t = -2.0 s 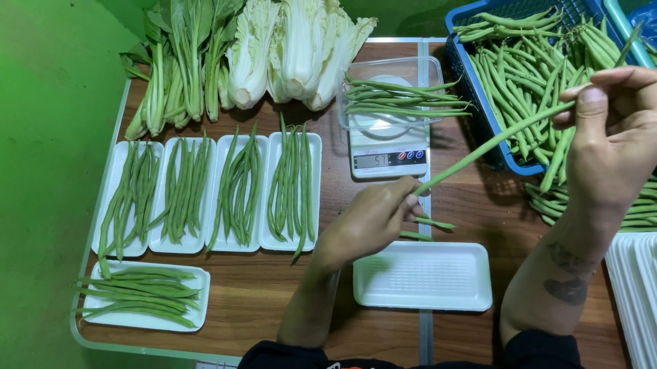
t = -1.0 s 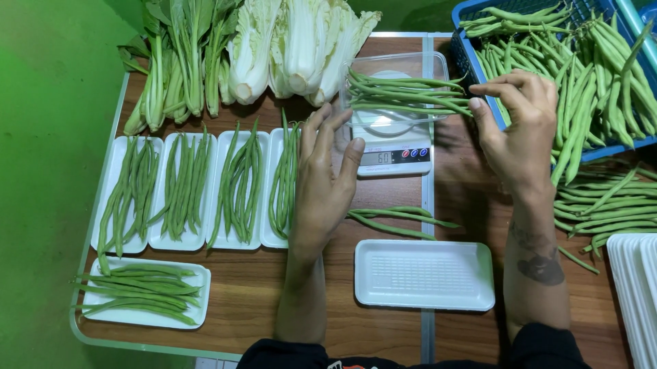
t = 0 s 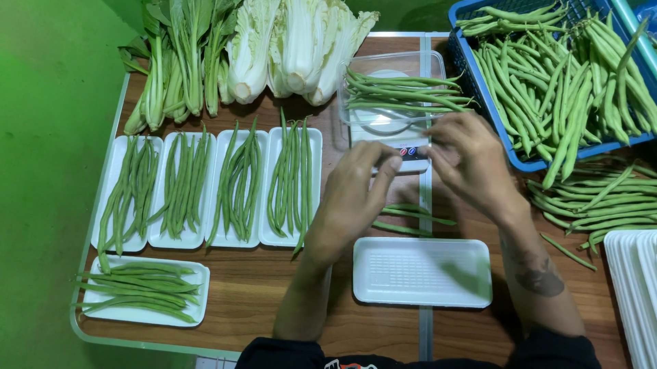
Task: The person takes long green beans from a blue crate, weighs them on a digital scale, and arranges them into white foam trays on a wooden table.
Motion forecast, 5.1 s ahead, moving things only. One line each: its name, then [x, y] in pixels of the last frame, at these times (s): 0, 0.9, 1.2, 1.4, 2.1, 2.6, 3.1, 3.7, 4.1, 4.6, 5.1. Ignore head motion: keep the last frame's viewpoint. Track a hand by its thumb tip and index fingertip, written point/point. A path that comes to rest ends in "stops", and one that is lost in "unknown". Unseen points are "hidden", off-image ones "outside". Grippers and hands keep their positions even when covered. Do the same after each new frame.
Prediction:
bunch of green beans: [404, 93] [404, 93] [404, 93] [376, 84] [382, 74] [408, 198] [401, 219] [419, 218] [426, 220] stops
white foam tray: [422, 272] [414, 239] [413, 228] [412, 226] [409, 224] [411, 216] [410, 212] stops
small bunch of three green beans: [404, 218] [413, 174] [426, 171] stops
left hand: [401, 162]/[400, 156] [431, 275]/[429, 241] [430, 261]/[430, 231] [430, 259]/[429, 230] [429, 256]/[425, 227] [432, 261]/[431, 254] [440, 236]/[433, 195] [441, 243]/[423, 200] [441, 243]/[427, 199] [442, 245]/[427, 195] [441, 243]/[430, 195]
right hand: [424, 147]/[422, 133] [428, 174]/[421, 161] [423, 105]/[418, 84] [394, 108]/[390, 65] [400, 80]/[395, 75] [420, 213]/[411, 191] [439, 190]/[433, 184] [441, 203]/[437, 202] [456, 187]/[444, 182] [470, 175]/[455, 168] [464, 190]/[461, 184]

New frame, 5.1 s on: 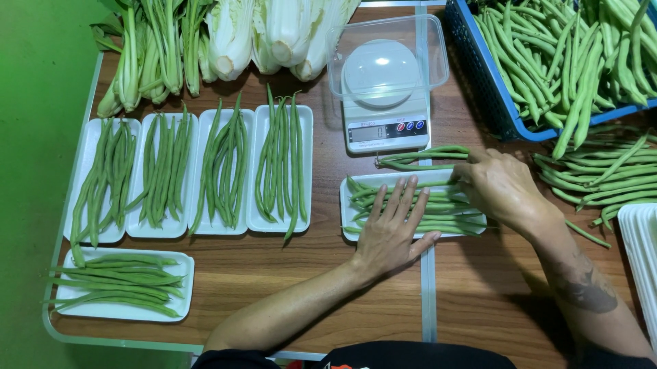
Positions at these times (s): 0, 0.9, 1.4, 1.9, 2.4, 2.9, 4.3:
left hand: [440, 237]/[428, 188] [439, 234]/[422, 192] [441, 235]/[414, 186] [440, 235]/[416, 185] [441, 236]/[415, 182] [439, 235]/[415, 182] [440, 237]/[430, 188]
right hand: [462, 182]/[459, 177] [423, 194]/[412, 191] [434, 194]/[430, 194] [435, 204]/[429, 196] [438, 189]/[434, 186] [432, 205]/[430, 204] [463, 207]/[461, 209]

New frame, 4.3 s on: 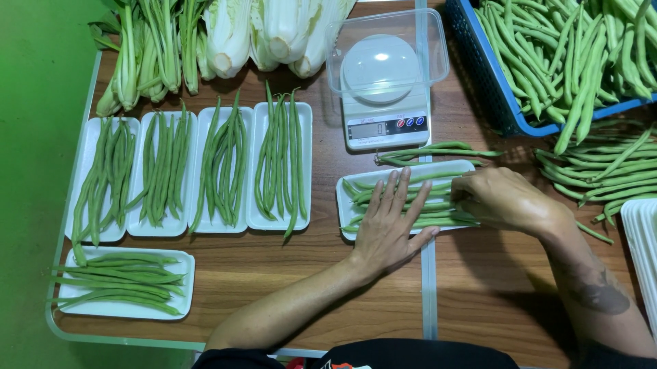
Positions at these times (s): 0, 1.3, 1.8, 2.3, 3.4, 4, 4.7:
left hand: [440, 232]/[429, 182] [440, 230]/[431, 182] [438, 226]/[430, 179] [431, 220]/[430, 178] [433, 224]/[435, 188] [426, 227]/[432, 192] [435, 224]/[424, 185]
right hand: [463, 201]/[461, 203] [472, 185]/[467, 173] [443, 215]/[439, 208] [439, 215]/[440, 209] [481, 195]/[477, 182] [458, 214]/[454, 208] [461, 219]/[468, 217]

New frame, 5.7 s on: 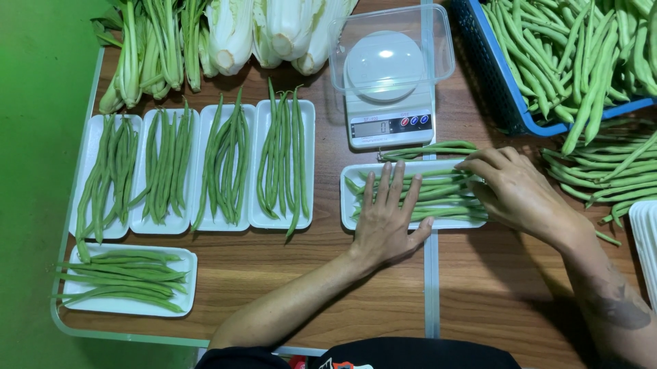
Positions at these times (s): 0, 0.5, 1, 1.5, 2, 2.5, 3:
bunch of green beans: [424, 197] [424, 197] [424, 212] [398, 191] [144, 126] [115, 149] [121, 148]
white foam tray: [413, 195] [412, 195] [414, 211] [383, 190] [132, 138] [104, 170] [109, 167]
left hand: [434, 222]/[420, 173] [439, 227]/[420, 170] [424, 252]/[427, 175] [402, 231]/[387, 152] [177, 147]/[98, 119] [146, 160]/[69, 148] [156, 155]/[80, 145]
right hand: [468, 189]/[458, 168] [450, 231]/[435, 169] [456, 226]/[447, 160] [523, 159]/[527, 149] [446, 196]/[449, 175] [442, 196]/[443, 176] [440, 197]/[440, 177]

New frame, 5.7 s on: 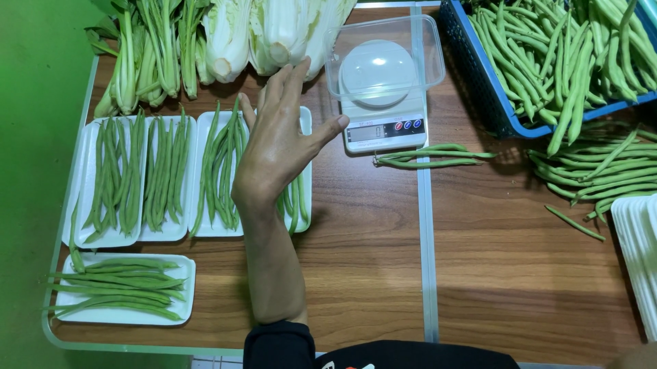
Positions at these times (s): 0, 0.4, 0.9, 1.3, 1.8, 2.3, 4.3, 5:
white foam tray: hidden [456, 241] [432, 251] [432, 251] [429, 244] [428, 251] stops
small bunch of three green beans: [431, 156] [431, 156] [418, 159] [409, 175] [414, 174] [414, 174] [414, 174] hidden
handful of green beans: hidden hidden hidden hidden hidden [553, 84] [612, 62] [383, 189]
left hand: [347, 117]/[308, 59] [349, 123]/[313, 67] [351, 126]/[316, 71] [351, 128]/[316, 73] [351, 128]/[319, 73] [343, 123]/[318, 74] [348, 124]/[322, 72] [340, 120]/[323, 69]

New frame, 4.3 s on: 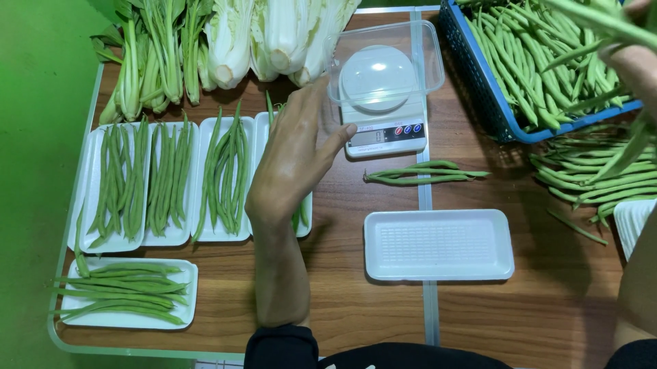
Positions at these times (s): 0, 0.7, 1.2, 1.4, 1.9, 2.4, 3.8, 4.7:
handful of green beans: [621, 56] [391, 185] [401, 183] [410, 181] stops
left hand: [355, 122]/[329, 71] [347, 117]/[330, 67] [355, 126]/[339, 79] [353, 127]/[335, 80] [354, 131]/[338, 85] [388, 119]/[395, 90] [438, 151]/[424, 163] [441, 157]/[430, 166]
right hand: [595, 78]/[608, 59] [397, 203]/[385, 178] [402, 194]/[412, 189] [455, 165]/[448, 155] [346, 181]/[343, 176] [407, 137]/[394, 118] [440, 158]/[448, 153] [448, 163]/[456, 157]

